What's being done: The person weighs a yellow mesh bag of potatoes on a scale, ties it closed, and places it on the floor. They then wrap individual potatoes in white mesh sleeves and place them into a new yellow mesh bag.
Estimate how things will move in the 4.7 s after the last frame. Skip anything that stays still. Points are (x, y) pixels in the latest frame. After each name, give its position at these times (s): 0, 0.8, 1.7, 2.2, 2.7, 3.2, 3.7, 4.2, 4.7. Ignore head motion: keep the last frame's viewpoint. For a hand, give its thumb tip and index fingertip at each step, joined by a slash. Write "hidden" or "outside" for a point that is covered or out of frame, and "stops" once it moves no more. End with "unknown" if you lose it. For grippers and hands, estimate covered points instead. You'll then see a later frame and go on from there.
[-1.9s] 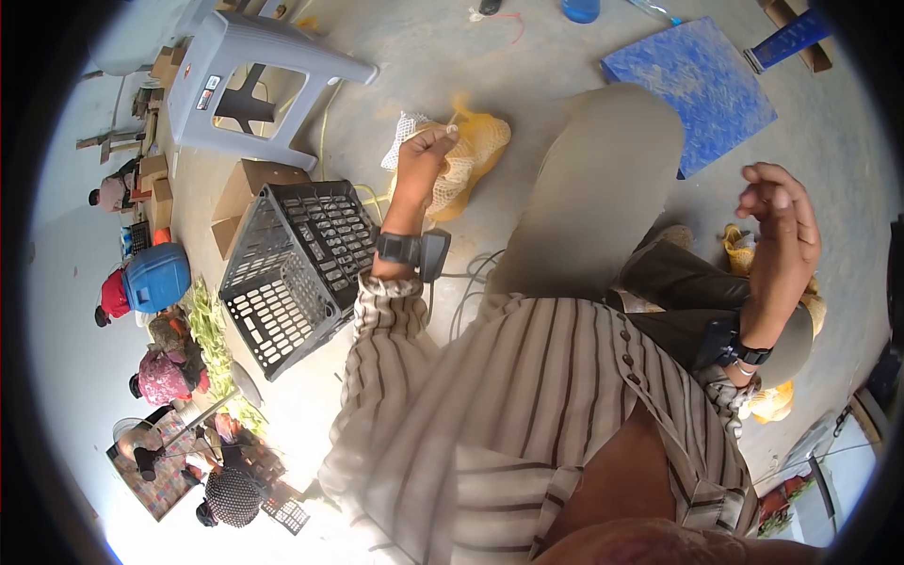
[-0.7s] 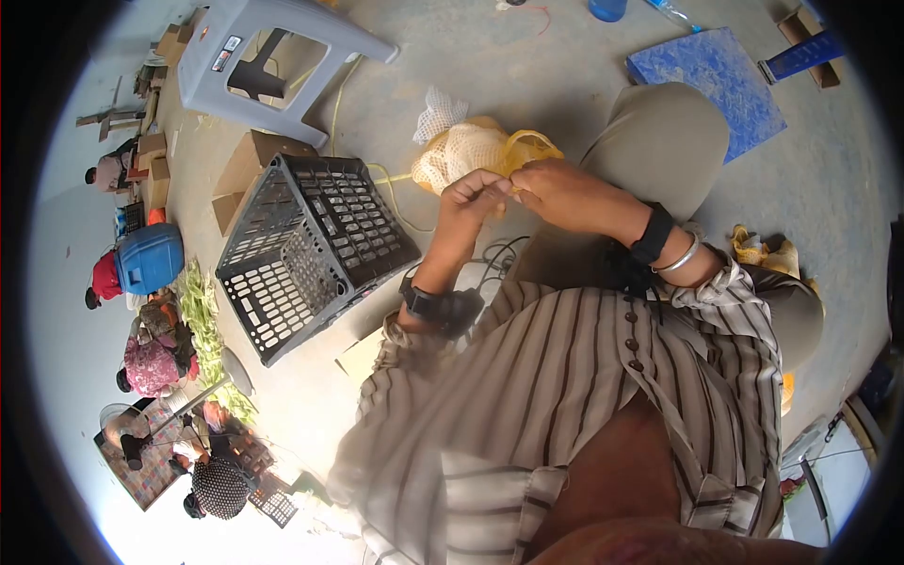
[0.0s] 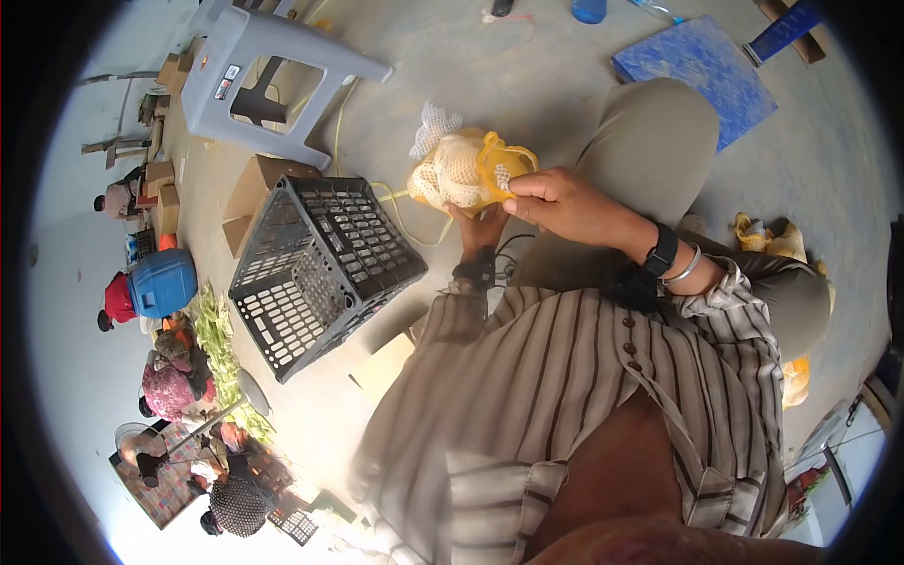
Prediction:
yellow mesh bag of potatoes: (466, 169) (562, 74) (688, 65) (709, 66) stops
left hand: (452, 197)/(479, 172) (537, 85)/(572, 84) (672, 44)/(670, 56) (704, 28)/(693, 28) (676, 45)/(648, 35) (562, 95)/(568, 100) (557, 139)/(563, 131) (563, 152)/(562, 142) (559, 157)/(561, 147)
right hand: (506, 204)/(531, 209) (675, 112)/(664, 130) (758, 127)/(749, 124) (713, 136)/(708, 138) (712, 139)/(707, 138) (717, 169)/(704, 166) (689, 182)/(678, 176) stops

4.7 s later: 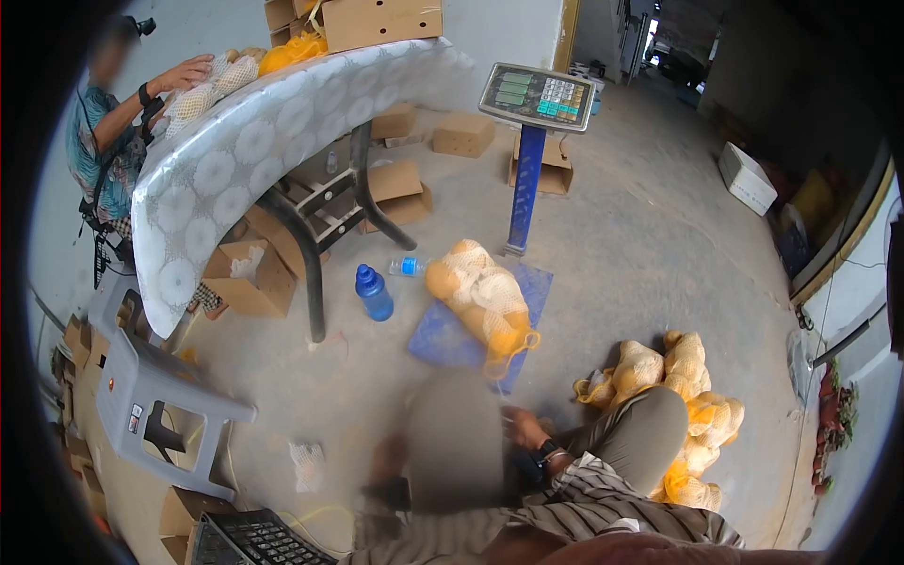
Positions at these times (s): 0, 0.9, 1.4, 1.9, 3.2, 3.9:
potato in white mesh sleeve: (515, 419) (515, 419) (515, 419) (474, 429) (256, 409) (303, 460)
left hand: (407, 450)/(404, 441) (344, 414)/(351, 407) (494, 369)/(497, 354) (503, 439)/(506, 426) (251, 399)/(244, 387) (310, 472)/(302, 469)
right hand: (509, 408)/(501, 408) (519, 399)/(509, 398) (532, 384)/(525, 382) (538, 374)/(531, 371) (529, 377)/(523, 376) (526, 389)/(522, 389)

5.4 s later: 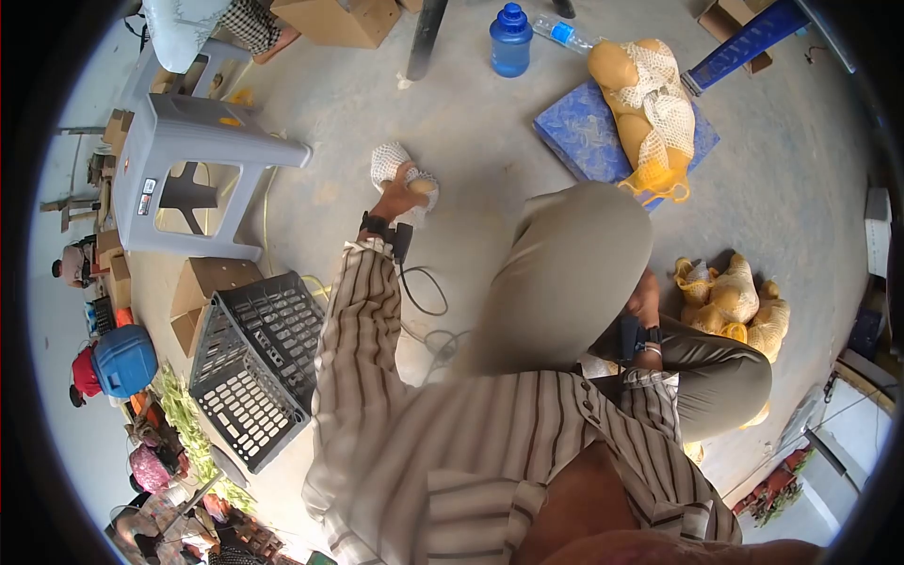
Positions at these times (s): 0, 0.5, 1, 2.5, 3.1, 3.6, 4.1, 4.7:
potato in white mesh sleeve: (418, 185) (433, 163) (429, 157) (437, 155) (443, 143) (483, 159) (568, 202) (584, 208)
potato in white mesh sleeve: (388, 164) (406, 141) (403, 146) (461, 137) stops
left hand: (427, 201)/(411, 162) (444, 167)/(408, 132) (431, 161)/(383, 138) (404, 145)/(396, 135) (461, 162)/(422, 138) (485, 182)/(475, 149) (555, 190)/(564, 207) (584, 213)/(581, 208)
right hand: (635, 257)/(628, 255) (631, 258)/(624, 255) (636, 257)/(625, 253) (610, 243)/(602, 240) (607, 241)/(598, 238) (605, 241)/(596, 237) (585, 234)/(593, 204) (583, 231)/(596, 213)

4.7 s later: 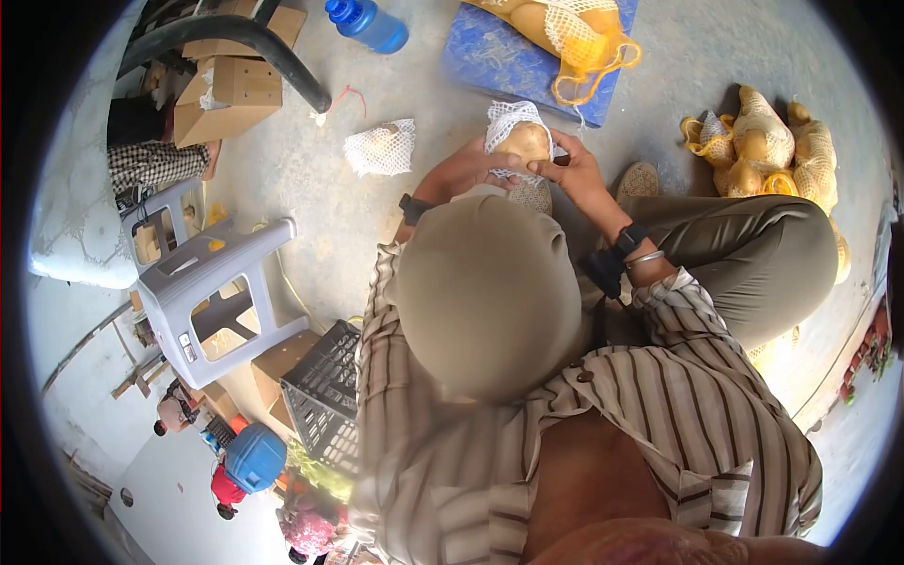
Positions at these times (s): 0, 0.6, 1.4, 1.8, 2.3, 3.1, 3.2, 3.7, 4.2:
potato in white mesh sleeve: (518, 138) (510, 153) (507, 146) (510, 150) (534, 164) (541, 156) (537, 160) (534, 164) (537, 170)
left hand: (515, 148)/(521, 138) (510, 160)/(511, 148) (495, 151)/(509, 139) (498, 165)/(504, 141) (502, 169)/(513, 145) (481, 142)/(485, 134) (492, 139)/(490, 121) (536, 193)/(541, 142) (530, 195)/(541, 159)
right hand: (532, 163)/(542, 133) (542, 158)/(540, 150) (531, 182)/(527, 178) (531, 169)/(542, 133) (541, 164)/(546, 141) (552, 151)/(563, 136) (546, 157)/(558, 138) (549, 145)/(552, 144) (554, 150)/(549, 154)

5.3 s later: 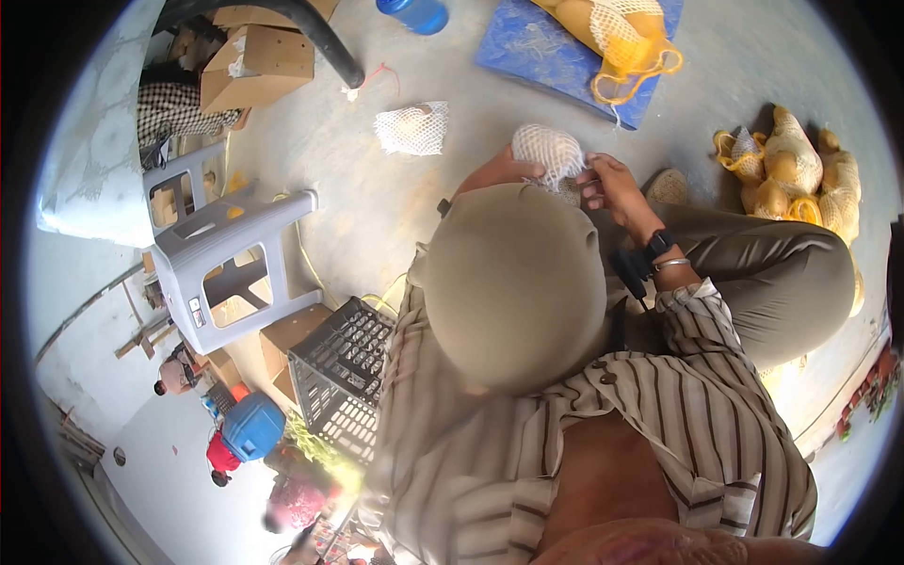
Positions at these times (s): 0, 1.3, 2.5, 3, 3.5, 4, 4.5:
yellow mesh bag of potatoes: (616, 34) (616, 34) outside (670, 18) (668, 43) (613, 29) (614, 30)
potato in white mesh sleeve: (547, 153) (403, 118) (401, 128) stops
left hand: (540, 173)/(554, 152) (400, 110)/(416, 117) (340, 183)/(351, 176) (541, 94)/(498, 0) (642, 107)/(635, 116) (606, 120)/(611, 114) (623, 157)/(622, 166)
right hand: (589, 160)/(578, 162) (590, 158)/(582, 157) (649, 96)/(638, 105) (684, 105)/(675, 125) (648, 142)/(644, 167) (655, 109)/(635, 113) (611, 118)/(598, 115)

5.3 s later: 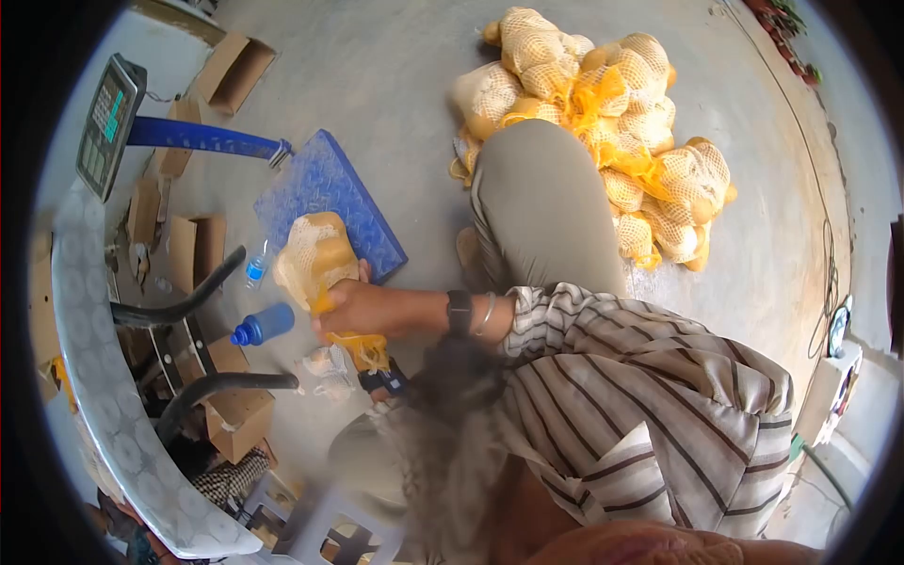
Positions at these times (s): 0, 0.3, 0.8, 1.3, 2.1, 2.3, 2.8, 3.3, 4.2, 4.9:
yellow mesh bag of potatoes: (319, 266) (355, 228) (631, 41) (670, 140) (626, 108) stops
left hand: (463, 391)/(431, 363) (452, 319)/(440, 262) (593, 26)/(594, 30) (420, 90)/(436, 79) (274, 319)/(286, 283) (286, 356)/(297, 318) (308, 377)/(312, 340) (318, 294)/(326, 274) (307, 235)/(316, 227) (140, 342)/(166, 323)
right hand: (321, 304)/(319, 308) (342, 307)/(355, 328) (750, 91)/(710, 98) (630, 127)/(621, 135) (621, 104)/(605, 91) (411, 276)/(391, 254) (341, 351)/(346, 341) (351, 247)/(351, 256) (340, 227)/(340, 225) (172, 290)/(186, 280)

